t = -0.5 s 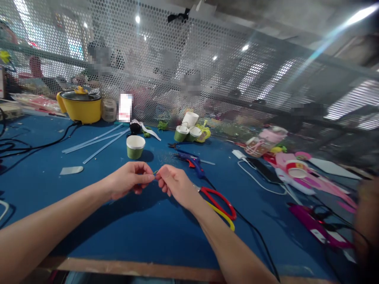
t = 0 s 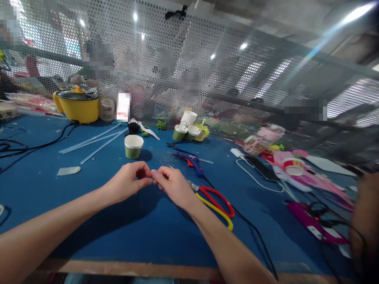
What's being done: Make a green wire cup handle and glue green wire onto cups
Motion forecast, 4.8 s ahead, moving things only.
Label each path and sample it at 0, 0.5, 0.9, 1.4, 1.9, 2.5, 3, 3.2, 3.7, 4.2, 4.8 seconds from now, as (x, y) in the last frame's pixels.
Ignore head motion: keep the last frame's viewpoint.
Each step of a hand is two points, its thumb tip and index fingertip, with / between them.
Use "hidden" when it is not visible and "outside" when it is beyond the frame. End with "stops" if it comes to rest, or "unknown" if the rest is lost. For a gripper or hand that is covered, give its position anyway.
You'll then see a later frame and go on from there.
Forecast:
left hand: (153, 179)/(148, 179) (152, 178)/(148, 188) (152, 180)/(150, 188) (151, 179)/(149, 189) (153, 179)/(150, 188) (155, 176)/(152, 184) (156, 177)/(153, 184) (159, 177)/(154, 185) (157, 185)/(151, 188) (158, 187)/(151, 189) (149, 177)/(150, 183)
right hand: (151, 171)/(157, 184) (151, 176)/(153, 178) (156, 167)/(160, 186) (155, 171)/(156, 174) (160, 163)/(160, 176) (160, 163)/(158, 174) (157, 167)/(156, 168) (155, 169)/(155, 169) (162, 162)/(160, 165) (166, 159)/(161, 165) (153, 174)/(154, 172)

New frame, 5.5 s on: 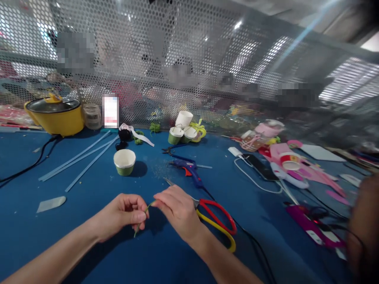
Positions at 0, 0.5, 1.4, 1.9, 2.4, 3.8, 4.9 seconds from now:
thin green wire: (148, 207) (148, 206) (146, 197) (148, 195) (147, 191) (146, 196) (147, 214)
left hand: (150, 214)/(146, 218) (148, 215)/(144, 216) (146, 210)/(141, 211) (150, 212)/(143, 214) (152, 214)/(144, 214) (137, 191)/(137, 195) (131, 196)/(132, 200)
right hand: (153, 202)/(154, 203) (150, 205)/(151, 199) (155, 196)/(158, 188) (156, 192)/(160, 188) (158, 189)/(159, 184) (159, 184)/(155, 183) (168, 193)/(165, 195)

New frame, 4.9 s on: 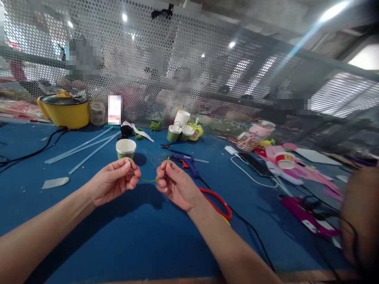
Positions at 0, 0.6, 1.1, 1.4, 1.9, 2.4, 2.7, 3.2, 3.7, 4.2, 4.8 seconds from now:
thin green wire: (148, 181) (146, 192) (146, 182) (146, 184) (147, 190) (144, 178) (145, 184) (149, 179) stops
left hand: (134, 165)/(134, 170) (137, 170)/(134, 178) (135, 164)/(136, 167) (136, 165)/(136, 169) (138, 168)/(138, 172) (134, 163)/(133, 166) (137, 166)/(137, 170) (137, 166)/(139, 167) (137, 167)/(135, 168) (143, 175)/(142, 175) (138, 165)/(140, 168)
right hand: (167, 165)/(164, 168) (160, 173)/(161, 184) (165, 163)/(161, 171) (165, 163)/(162, 171) (162, 168)/(162, 182) (160, 163)/(154, 171) (159, 166)/(157, 174) (163, 162)/(160, 169) (158, 167)/(156, 169) (153, 171)/(150, 172) (153, 171)/(150, 171)

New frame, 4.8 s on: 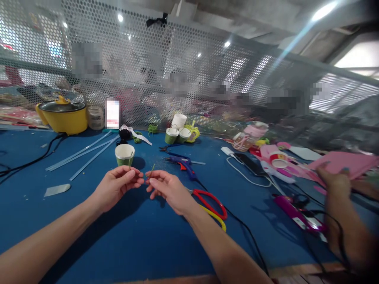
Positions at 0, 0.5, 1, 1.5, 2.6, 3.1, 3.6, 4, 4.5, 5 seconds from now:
thin green wire: (144, 183) (146, 185) (144, 167) (134, 175) (134, 165) stops
blue hot glue gun: (184, 163) (184, 163) (183, 161) (187, 148) (170, 179) stops
left hand: (136, 171)/(138, 173) (138, 174)/(143, 181) (139, 161)/(142, 168) (139, 165)/(144, 165) (131, 169)/(133, 173) (131, 168)/(132, 172) (131, 169)/(132, 174) (131, 169)/(132, 173) (131, 169)/(131, 176) (133, 169)/(131, 177)
right hand: (151, 176)/(148, 175) (150, 175)/(149, 182) (188, 169)/(186, 168) (186, 159)/(185, 157) (165, 185)/(164, 185) (166, 182)/(163, 186) stops

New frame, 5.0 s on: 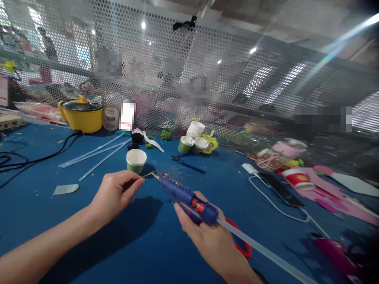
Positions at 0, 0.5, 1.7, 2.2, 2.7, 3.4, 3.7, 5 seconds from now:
thin green wire: (145, 176) (138, 194) (138, 197) (138, 200) (138, 203) (139, 183) stops
blue hot glue gun: (188, 201) (191, 199) (187, 202) (196, 199) (194, 196) (202, 202) stops
left hand: (144, 181)/(141, 189) (145, 178)/(140, 189) (145, 180)/(141, 191) (146, 180)/(141, 191) (148, 181)/(142, 191) (134, 171)/(138, 172) stops
right hand: (182, 204)/(177, 207) (183, 204)/(179, 206) (182, 204)/(178, 208) (182, 205)/(183, 207) (181, 202)/(184, 215) (184, 207)/(185, 216) stops

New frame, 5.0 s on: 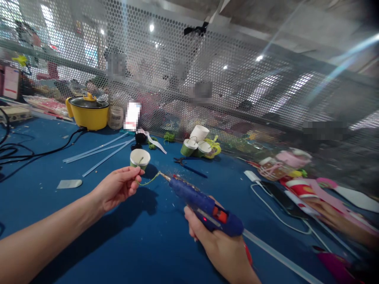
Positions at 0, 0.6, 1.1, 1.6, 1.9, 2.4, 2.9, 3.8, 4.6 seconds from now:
blue hot glue gun: (204, 206) (202, 208) (205, 205) (204, 206) (202, 208) (199, 208) (198, 204) (203, 178) hidden
left hand: (139, 170)/(142, 172) (138, 170)/(143, 172) (139, 171)/(142, 172) (138, 170)/(142, 172) (138, 170)/(143, 172) (138, 170)/(143, 171) (138, 168)/(142, 171) (140, 167)/(140, 168) (149, 170)/(147, 176)
right hand: (186, 209)/(187, 220) (185, 211)/(186, 216) (187, 209)/(190, 221) (186, 209)/(186, 213) (185, 212)/(188, 221) (183, 213)/(188, 226) (184, 210)/(187, 218) (196, 178)/(201, 190) (155, 168)/(154, 168)

